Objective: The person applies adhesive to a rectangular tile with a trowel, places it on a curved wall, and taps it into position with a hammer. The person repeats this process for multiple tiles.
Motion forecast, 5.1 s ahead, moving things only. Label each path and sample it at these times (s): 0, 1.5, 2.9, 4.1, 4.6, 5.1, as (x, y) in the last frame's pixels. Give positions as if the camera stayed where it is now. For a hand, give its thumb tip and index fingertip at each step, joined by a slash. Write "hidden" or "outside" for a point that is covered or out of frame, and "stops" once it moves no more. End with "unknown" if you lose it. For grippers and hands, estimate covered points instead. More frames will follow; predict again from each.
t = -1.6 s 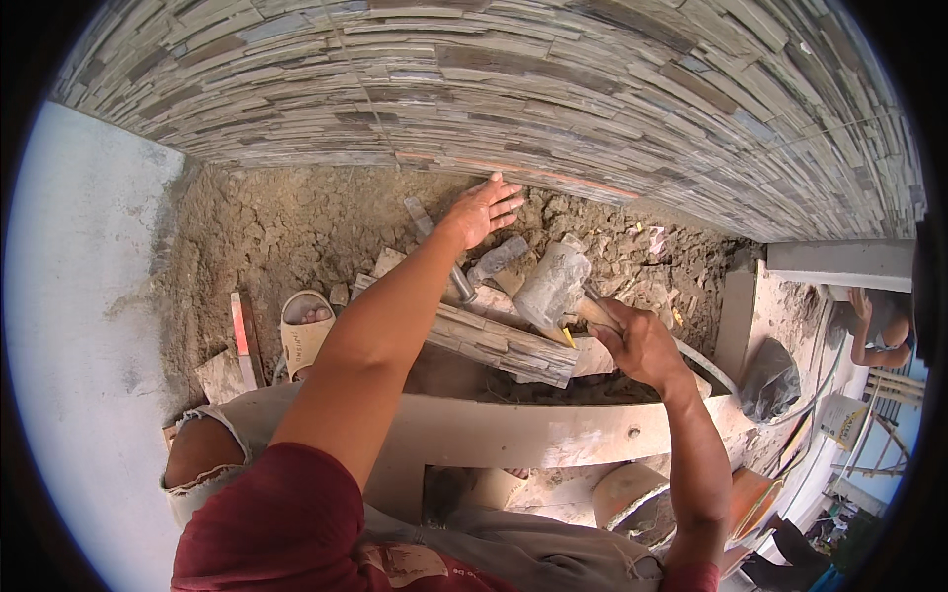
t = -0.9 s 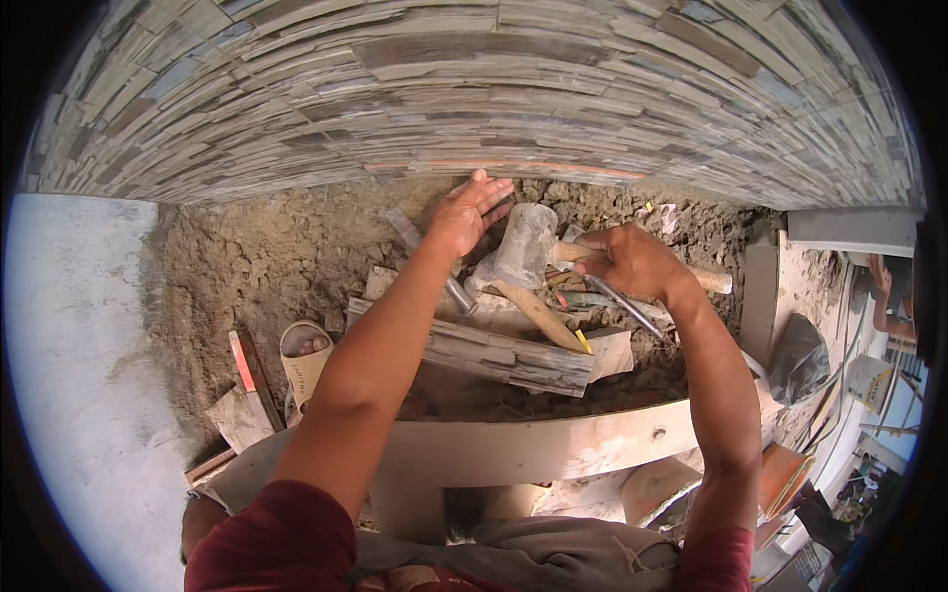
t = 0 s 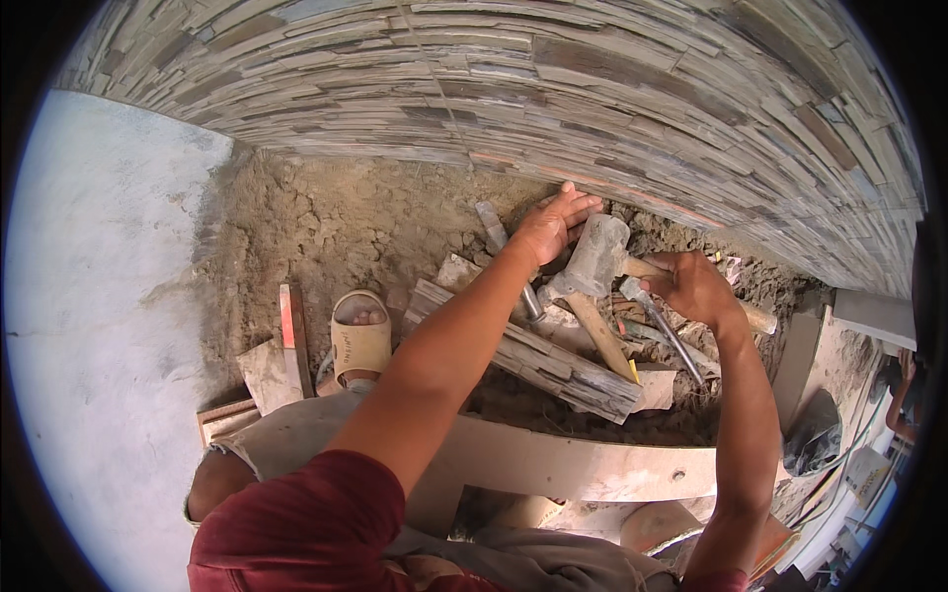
rubber mallet with wooden handle: (619, 263) (675, 282) (670, 259) (552, 239) (524, 244) (511, 243)
left hand: (568, 181)/(587, 194) (558, 180)/(572, 192) (579, 186)/(591, 198) (576, 190)/(601, 200) (584, 187)/(608, 203) (574, 183)/(602, 198)
right hand: (647, 276)/(656, 257) (690, 308)/(696, 290) (688, 285)/(696, 266) (576, 264)/(589, 244) (550, 251)/(566, 229) (539, 253)/(549, 231)

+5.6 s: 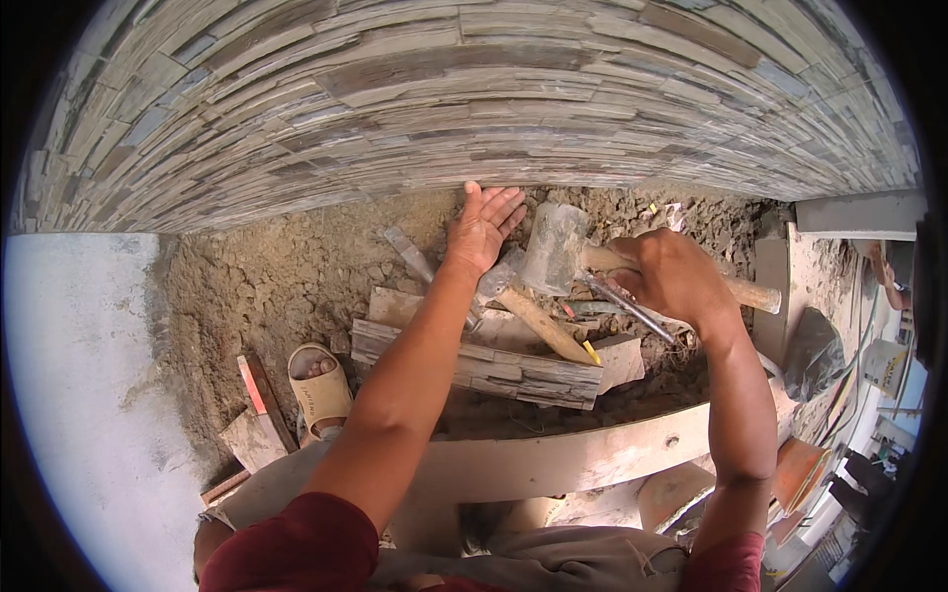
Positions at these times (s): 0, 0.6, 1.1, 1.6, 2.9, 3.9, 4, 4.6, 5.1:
rubber mallet with wooden handle: (584, 256) (617, 253) (635, 225) (616, 265) (626, 229) (617, 241) (628, 252) (665, 283) (662, 279)
left hand: (466, 180)/(501, 189) (460, 182)/(490, 188) (456, 179)/(486, 186) (461, 181)/(493, 189) (459, 182)/(490, 188) (453, 177)/(485, 184) (454, 180)/(484, 185) (465, 181)/(495, 188) (468, 207)/(484, 215)
right hand: (620, 277)/(628, 258) (640, 267)/(645, 248) (655, 249)/(662, 230) (644, 275)/(646, 252) (649, 259)/(657, 236) (640, 262)/(649, 245) (647, 273)/(657, 261) (668, 305)/(676, 305) (672, 335)/(684, 317)

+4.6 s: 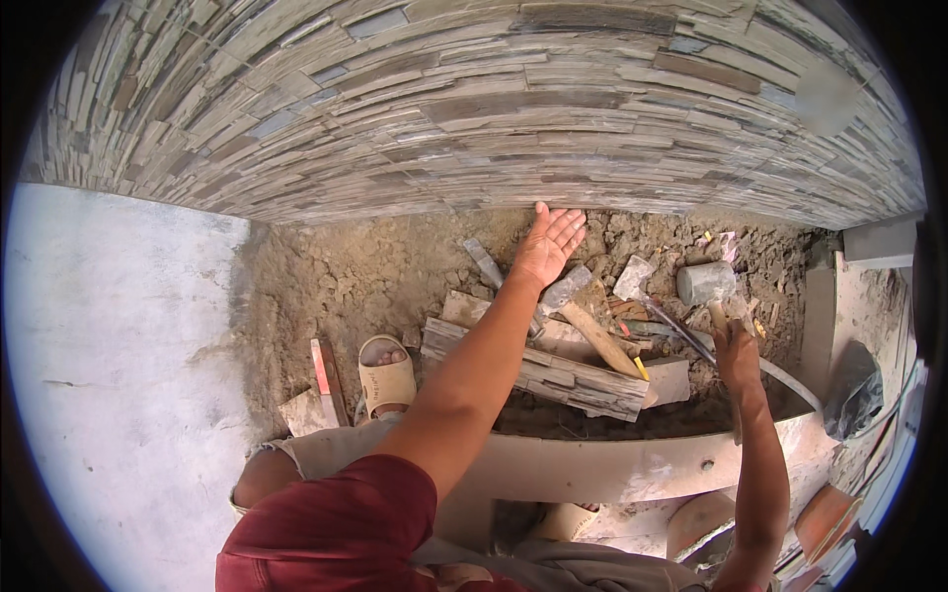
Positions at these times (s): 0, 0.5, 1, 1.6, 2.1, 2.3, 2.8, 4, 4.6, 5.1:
black plastic bag: (853, 391) (853, 391) (852, 391) (841, 378) (848, 377) (845, 382) (840, 396) (830, 372) (844, 390) (850, 397)
left hand: (539, 201)/(566, 210) (540, 224)/(555, 234) (512, 250)/(521, 246) (528, 285)/(533, 282) (529, 294)/(526, 284) (529, 293)/(525, 282) (515, 283)/(512, 274) (527, 297)/(521, 284) (551, 308)/(545, 295) (661, 370)/(669, 368)
right hand: (719, 331)/(727, 332) (721, 361)/(734, 344) (869, 408)/(866, 404) (850, 373)/(843, 376) (854, 378)/(855, 381) (851, 375)/(849, 384) (859, 413)/(856, 416) (843, 378)/(838, 381) (856, 405)/(855, 415) (670, 386)/(673, 381)

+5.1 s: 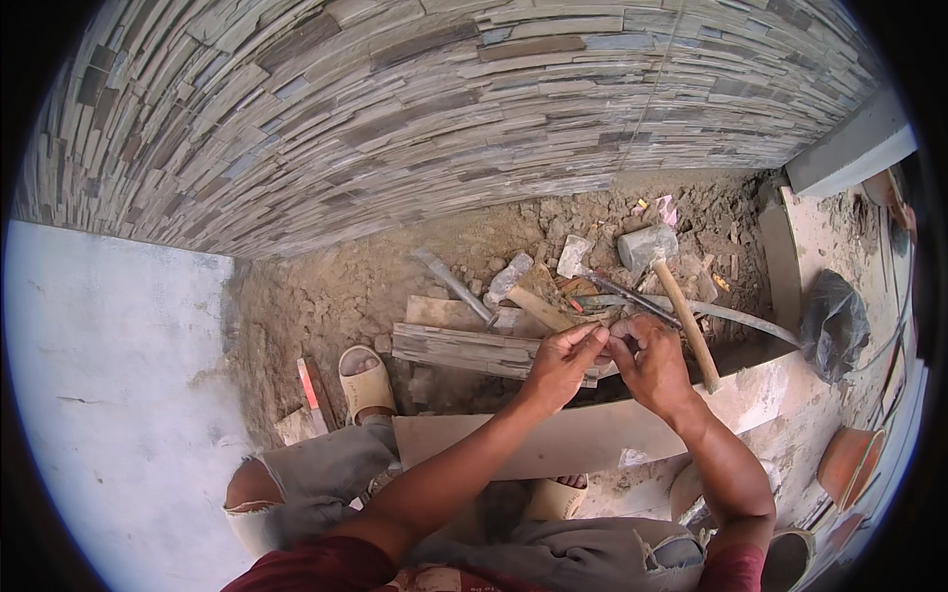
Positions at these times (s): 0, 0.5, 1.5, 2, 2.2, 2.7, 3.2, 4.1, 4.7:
hammer with dark metal handle: (618, 290) (618, 290) (618, 290) (637, 276) (638, 255) (630, 262) (631, 259) (600, 269) (590, 264)
left hand: (603, 331)/(615, 330) (419, 253)/(424, 255) (534, 239)/(528, 238) (571, 256)/(563, 257) (533, 223)/(535, 226) (553, 225)/(552, 227) (579, 269)/(574, 271) (551, 208)/(548, 205) (555, 208)/(551, 207)
right hand: (613, 343)/(616, 337) (541, 381)/(543, 343) (620, 303)/(623, 289) (625, 293)/(628, 301) (636, 279)/(645, 285) (630, 277)/(638, 269) (638, 282)/(646, 272) (606, 283)/(614, 265) (598, 268)/(601, 255)

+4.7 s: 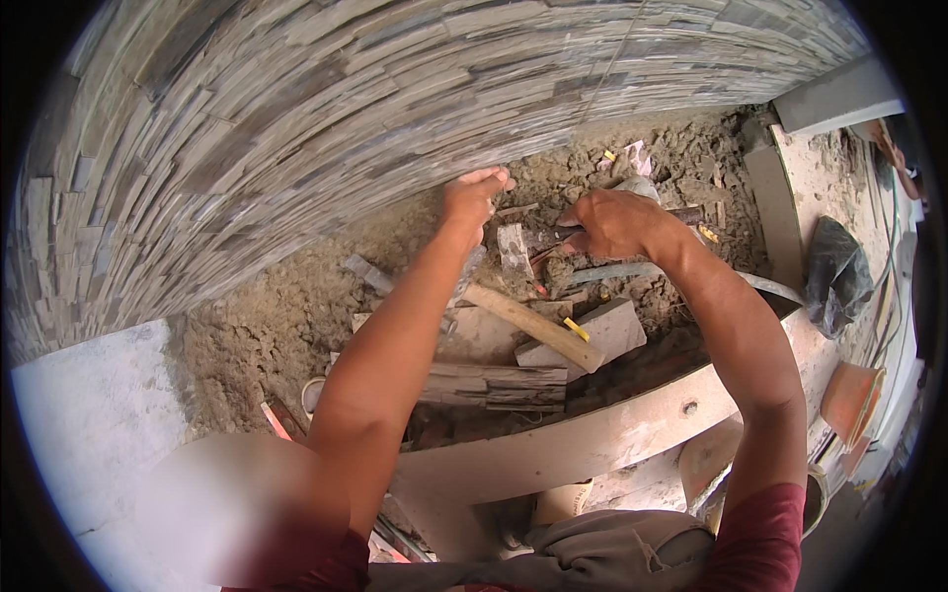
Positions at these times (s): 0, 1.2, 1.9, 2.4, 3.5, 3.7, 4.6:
hammer with dark metal handle: (560, 237) (556, 201) (633, 262) (608, 291) (607, 293) (607, 292) (493, 267)
left hand: (506, 172)/(501, 170) (502, 175)/(503, 170) (386, 357)/(381, 346) (368, 389)/(362, 377) (506, 244)/(501, 238) (482, 208)/(472, 202) (400, 214)/(404, 211)
right hand: (571, 244)/(572, 224) (572, 214)/(574, 190) (654, 278)/(657, 258) (607, 312)/(620, 299) (605, 310)/(618, 303) (607, 309)/(619, 301) (514, 283)/(507, 256)

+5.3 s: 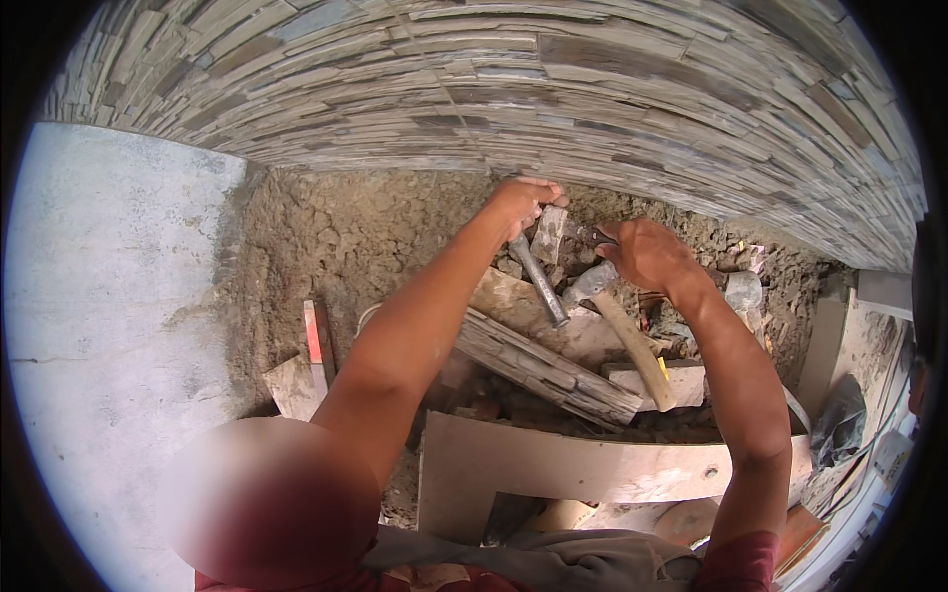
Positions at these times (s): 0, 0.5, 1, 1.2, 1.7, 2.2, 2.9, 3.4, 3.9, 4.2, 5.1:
hammer with dark metal handle: (592, 235) (588, 275) (592, 250) (601, 232) (668, 303) (669, 343) stops
left hand: (557, 195)/(559, 191) (560, 189)/(560, 191) (559, 191)/(561, 192) (562, 188)/(563, 191) (560, 187)/(556, 199) (541, 188)/(520, 165) (389, 184)/(383, 148) (416, 183)/(408, 136) (416, 189)/(408, 138) (400, 189)/(393, 128) (520, 346)/(547, 318)
right hand: (604, 259)/(606, 245) (601, 274)/(603, 255) (605, 262)/(613, 243) (617, 253)/(628, 235) (669, 325)/(677, 306) (729, 421)/(741, 399) (603, 554)/(600, 535) (610, 545)/(601, 521) outside outside outside

